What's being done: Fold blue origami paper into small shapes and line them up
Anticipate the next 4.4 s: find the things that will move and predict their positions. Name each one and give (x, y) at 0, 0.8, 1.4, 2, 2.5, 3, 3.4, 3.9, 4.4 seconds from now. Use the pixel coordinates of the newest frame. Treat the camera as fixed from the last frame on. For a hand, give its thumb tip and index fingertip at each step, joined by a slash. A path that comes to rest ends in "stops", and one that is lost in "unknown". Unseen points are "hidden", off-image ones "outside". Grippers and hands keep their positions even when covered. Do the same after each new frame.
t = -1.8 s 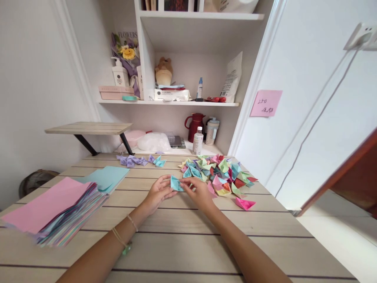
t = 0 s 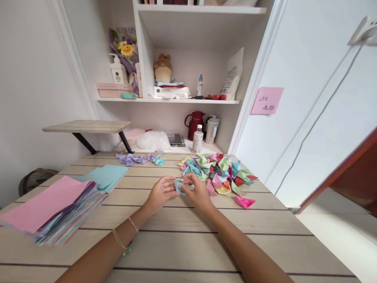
left hand: (179, 194)/(175, 181) (179, 195)/(177, 189) (174, 186)/(174, 187) (170, 181)/(172, 181) (167, 178)/(168, 177) (168, 180)/(168, 178) (165, 177)/(167, 177) (165, 182)/(167, 179) (134, 180)/(124, 177)
right hand: (182, 187)/(183, 180) (179, 190)/(177, 188) (175, 194)/(176, 185) (179, 189)/(180, 182) (187, 181)/(184, 178) (186, 181)/(183, 179) (191, 180)/(187, 181) (208, 173)/(208, 172) (187, 189)/(183, 190)

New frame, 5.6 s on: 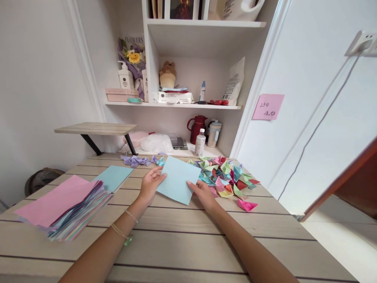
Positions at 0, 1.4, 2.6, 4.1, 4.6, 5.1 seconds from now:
light blue origami paper sheet: (178, 180) (185, 191) (191, 204) (189, 203) (183, 190) (181, 191)
left hand: (166, 176)/(162, 169) (173, 184)/(175, 182) (185, 199)/(182, 205) (185, 197)/(182, 201) (179, 187)/(177, 191) (176, 187)/(174, 192)

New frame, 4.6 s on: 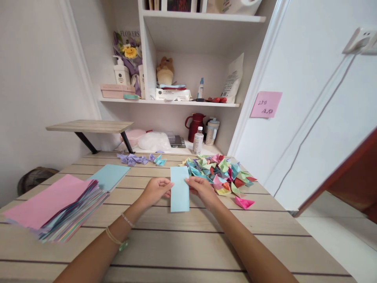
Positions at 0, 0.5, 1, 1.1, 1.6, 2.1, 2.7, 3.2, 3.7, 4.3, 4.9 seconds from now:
light blue origami paper sheet: (180, 189) (178, 190) (176, 182) (176, 181) (176, 180) (178, 181) (189, 195) (189, 197) (187, 197) (175, 190) (184, 174)
left hand: (176, 185)/(174, 189) (173, 185)/(171, 191) (171, 181)/(169, 184) (171, 180)/(170, 184) (171, 179)/(170, 182) (172, 180)/(170, 183) (184, 191)/(179, 196) (184, 192)/(180, 196) (182, 190)/(178, 195) (172, 181)/(172, 184) (175, 188)/(175, 184)
right hand: (188, 180)/(186, 183) (185, 183)/(185, 185) (183, 184)/(184, 191) (183, 183)/(185, 191) (185, 182)/(184, 187) (186, 180)/(188, 188) (195, 174)/(195, 184) (196, 173)/(195, 182) (197, 174)/(193, 176) (180, 201)/(175, 197) (187, 181)/(188, 184)

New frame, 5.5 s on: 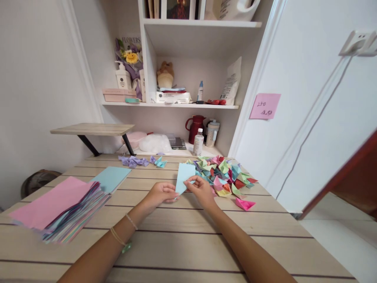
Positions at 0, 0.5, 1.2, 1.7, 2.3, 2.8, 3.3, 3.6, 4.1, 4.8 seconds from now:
light blue origami paper sheet: (184, 177) (184, 177) (182, 174) (182, 174) (184, 174) (179, 181) (180, 181) (179, 180) (179, 179) (176, 182)
left hand: (179, 195)/(176, 191) (180, 195)/(176, 192) (179, 191)/(176, 189) (182, 196)/(177, 196) (183, 196)/(180, 198) (178, 190)/(176, 191) (178, 189)/(175, 192) (178, 188)/(175, 191) (177, 187)/(174, 190) (169, 179)/(173, 180)
right hand: (187, 183)/(189, 183) (186, 183)/(188, 183) (182, 189)/(188, 176) (181, 189)/(188, 179) (194, 177)/(198, 170) (185, 186)/(189, 175) (185, 186)/(187, 176) (186, 184)/(184, 182) (191, 178)/(186, 181) (185, 190)/(185, 188)

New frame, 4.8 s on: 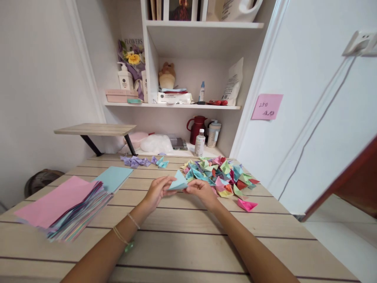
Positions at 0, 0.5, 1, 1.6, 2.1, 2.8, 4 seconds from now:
light blue origami paper sheet: (178, 182) (181, 183) (182, 183) (179, 186) (184, 180) (182, 185) (182, 192)
left hand: (171, 179)/(175, 181) (179, 189)/(178, 179) (180, 190)/(179, 189) (185, 199)/(183, 199) (182, 194)/(180, 192) (179, 190)/(180, 179) (179, 194)/(183, 182)
right hand: (187, 190)/(187, 188) (186, 188)/(190, 189) (188, 188)/(188, 182) (182, 193)/(186, 191) (188, 186)/(191, 183) (190, 182)/(187, 184) (186, 190)/(181, 180)

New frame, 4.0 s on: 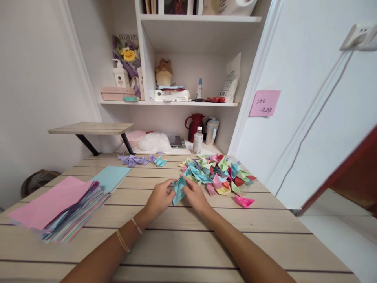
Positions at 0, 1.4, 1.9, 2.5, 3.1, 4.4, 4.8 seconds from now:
light blue origami paper sheet: (179, 190) (187, 188) (178, 189) (185, 189) (181, 198) stops
left hand: (177, 192)/(181, 180) (183, 198)/(186, 180) (172, 190)/(179, 178) (179, 193)/(180, 179) (175, 186)/(176, 189) (177, 190)/(176, 189) (178, 191)/(178, 192)
right hand: (184, 188)/(179, 179) (188, 187)/(184, 180) (180, 188)/(181, 178) (187, 185)/(184, 178) (182, 192)/(177, 189) (182, 187)/(180, 184) (182, 187)/(181, 188)

